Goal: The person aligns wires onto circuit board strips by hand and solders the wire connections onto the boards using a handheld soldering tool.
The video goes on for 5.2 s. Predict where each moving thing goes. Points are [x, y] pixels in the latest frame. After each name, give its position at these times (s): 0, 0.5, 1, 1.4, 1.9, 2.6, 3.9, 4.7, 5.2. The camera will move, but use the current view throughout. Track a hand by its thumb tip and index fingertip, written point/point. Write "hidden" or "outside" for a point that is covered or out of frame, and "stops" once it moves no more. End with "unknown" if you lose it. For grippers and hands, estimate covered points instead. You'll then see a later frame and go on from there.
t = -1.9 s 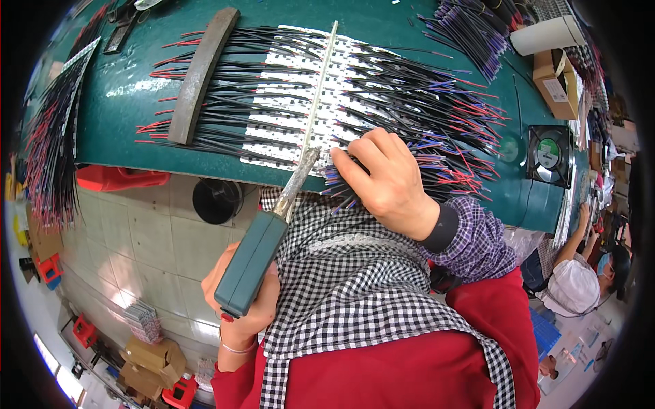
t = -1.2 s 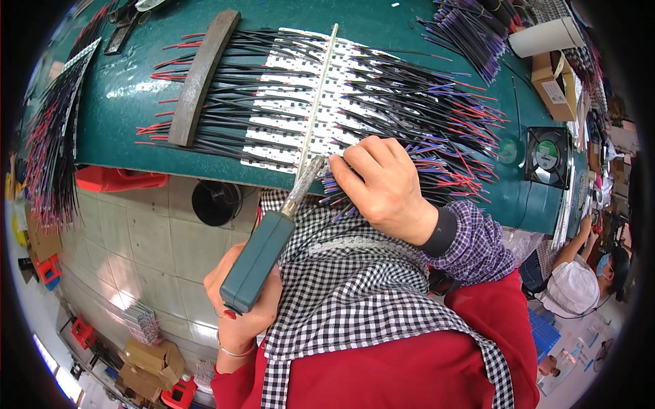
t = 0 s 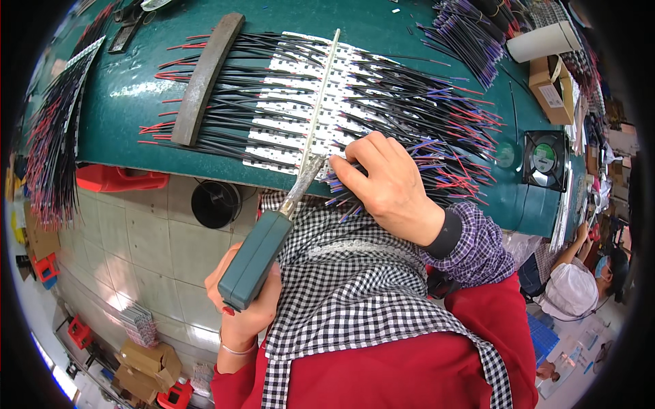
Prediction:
green soldering gun: [262, 249] [264, 249] [234, 260] [236, 256] [246, 257] [267, 260] [270, 262] [107, 163] [129, 91]
bunch of purple-tipped black wires: [395, 174] [394, 167] [394, 168] [395, 173] [389, 182] [390, 181] [390, 185] [516, 108] [483, 43]
left hand: [269, 269]/[263, 254] [270, 270]/[267, 259] [259, 279]/[247, 256] [262, 279]/[249, 254] [264, 274]/[253, 258] [271, 274]/[268, 264] [274, 279]/[269, 267] [131, 190]/[126, 158] [136, 107]/[152, 104]
right hand: [352, 182]/[342, 161] [351, 181]/[343, 163] [351, 183]/[346, 166] [357, 185]/[345, 162] [344, 193]/[335, 174] [347, 192]/[340, 176] [347, 197]/[340, 177] [491, 91]/[493, 68] [405, 72]/outside

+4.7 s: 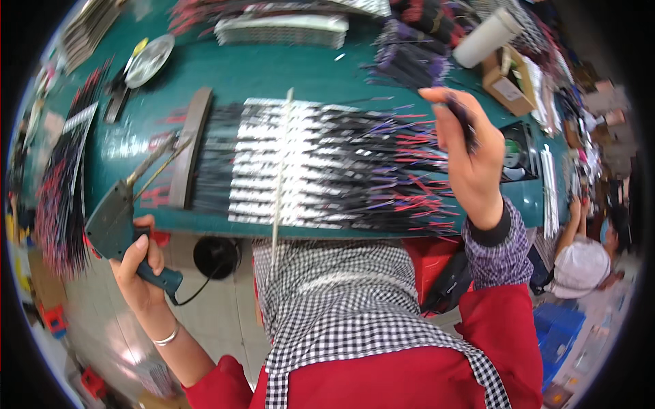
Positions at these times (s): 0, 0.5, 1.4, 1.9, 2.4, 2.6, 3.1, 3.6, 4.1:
green soldering gun: [119, 217] [132, 154] [93, 158] [99, 158] stops
gray metal weight bar: [189, 147] [189, 147] [189, 147] [191, 138] [154, 144] stops
thin white rod: [281, 176] [281, 176] [281, 176] [281, 176] [283, 168] [273, 174] [249, 281] [249, 266] [247, 242]
bunch of purple-tipped black wires: [463, 121] [424, 66] hidden hidden hidden hidden hidden hidden hidden
left hand: [141, 239]/[134, 212] [137, 167]/[151, 164] [97, 153]/[101, 162] [206, 141]/[196, 115] [283, 219]/[267, 187] [257, 236]/[258, 210] [252, 337]/[242, 322] [246, 315]/[240, 296] [241, 264]/[239, 240]
right hand: [434, 112]/[431, 90] [359, 112]/[335, 46] [326, 173]/[322, 125] [329, 167]/[324, 122] [327, 166]/[326, 121] [323, 165]/[322, 120] [326, 161]/[323, 118] [326, 161]/[325, 118] [325, 166]/[323, 125]

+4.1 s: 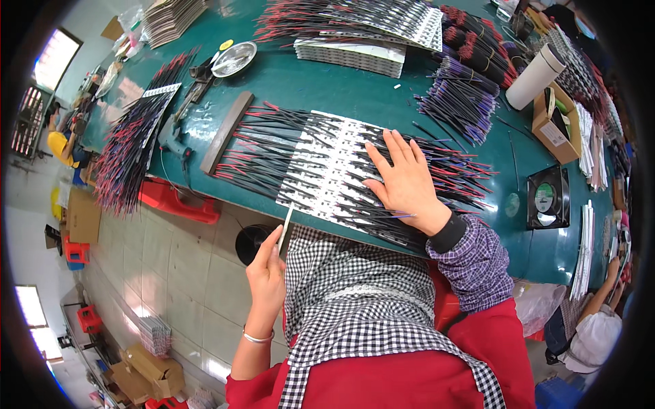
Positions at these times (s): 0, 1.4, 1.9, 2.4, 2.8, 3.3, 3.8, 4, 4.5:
thin white rod: [286, 227] [388, 147] [340, 201] [290, 122] [292, 120] [281, 138] stops
left hand: [275, 247]/[279, 227] [344, 251]/[360, 222] [267, 238]/[284, 219] [267, 176]/[270, 154] [267, 171]/[267, 142] [416, 240]/[427, 202] [415, 240]/[427, 203] [393, 189]/[392, 148] [419, 185]/[398, 149]
right hand: [366, 181]/[370, 145] [277, 129]/[280, 106] [432, 128]/[446, 97] [441, 147]/[456, 118] [440, 135]/[451, 113] [454, 110]/[460, 86] [455, 110]/[452, 103] [453, 116]/[451, 107] [450, 115]/[450, 109]

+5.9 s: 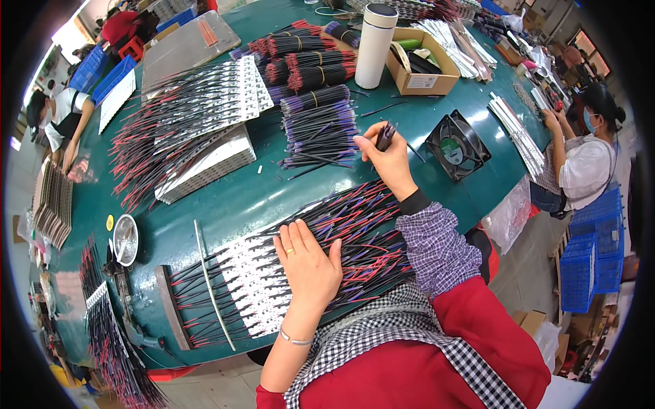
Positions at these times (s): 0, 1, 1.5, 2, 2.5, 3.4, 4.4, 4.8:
green soldering gun: [130, 326] [130, 326] [130, 326] [130, 326] [130, 326] [130, 326] [138, 333] [138, 337]
bunch of purple-tipped black wires: [385, 137] [327, 153] [326, 163] [361, 129] [390, 144] [299, 149] [277, 223] [283, 225]
right hand: [360, 135]/[368, 136] [315, 164]/[311, 147] [314, 172]/[307, 167] [341, 138]/[345, 127] [368, 140]/[369, 143] [284, 188]/[285, 183] [264, 230]/[239, 221] [267, 239]/[253, 233]

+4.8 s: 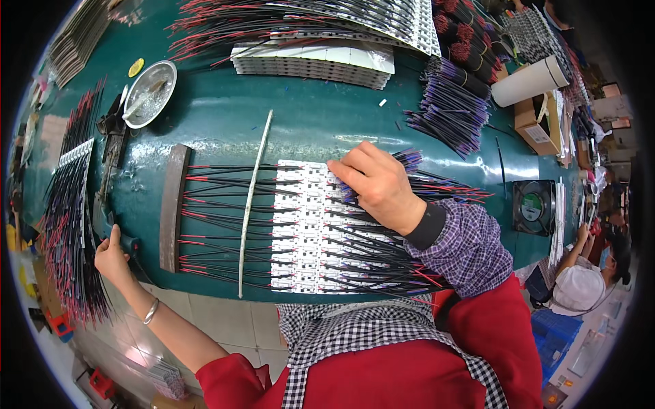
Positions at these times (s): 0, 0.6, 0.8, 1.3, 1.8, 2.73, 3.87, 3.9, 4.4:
green soldering gun: [104, 219] [164, 266] [220, 285] [268, 250] [276, 246] [270, 251] [247, 266] [246, 267] [255, 269]
bunch of purple-tipped black wires: [379, 176] [378, 176] [378, 177] [378, 178] [379, 178] [377, 181] [389, 186] [390, 187] [379, 193]
left hand: [113, 227]/[110, 241] [199, 297]/[176, 254] [264, 301]/[230, 270] [289, 270]/[274, 258] [293, 264]/[283, 253] [289, 269]/[278, 259] [269, 281]/[253, 262] [268, 281]/[250, 261] [275, 284]/[257, 264]
right hand: [346, 179]/[336, 165] [345, 181]/[339, 171] [346, 183]/[340, 173] [345, 185]/[335, 171] [343, 187]/[339, 173] [345, 187]/[335, 173] [360, 185]/[341, 157] [362, 185]/[341, 154] [347, 194]/[334, 173]

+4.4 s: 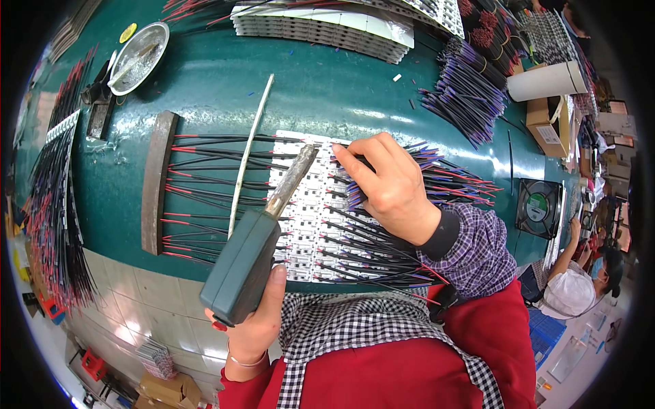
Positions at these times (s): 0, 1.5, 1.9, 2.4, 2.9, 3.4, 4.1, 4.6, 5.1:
green soldering gun: [248, 256] [259, 255] [267, 252] [239, 263] [243, 261] [254, 264] [267, 262] [270, 262] [253, 272]
bunch of purple-tipped black wires: [390, 176] [386, 176] [386, 174] [386, 174] [397, 194] [391, 191] [385, 192] stops
left hand: [269, 271]/[249, 248] [280, 268]/[267, 254] [280, 266]/[273, 258] [261, 276]/[246, 260] [263, 276]/[247, 255] [271, 280]/[256, 257] [282, 277]/[273, 272] [281, 275]/[273, 269] [272, 283]/[258, 270]
right hand: [354, 174]/[341, 149] [348, 181]/[345, 164] [345, 186]/[345, 173] [343, 185]/[345, 175] [356, 191]/[339, 156] [351, 190]/[338, 168] [348, 193]/[341, 178] [349, 188]/[336, 172] [348, 193]/[342, 180]

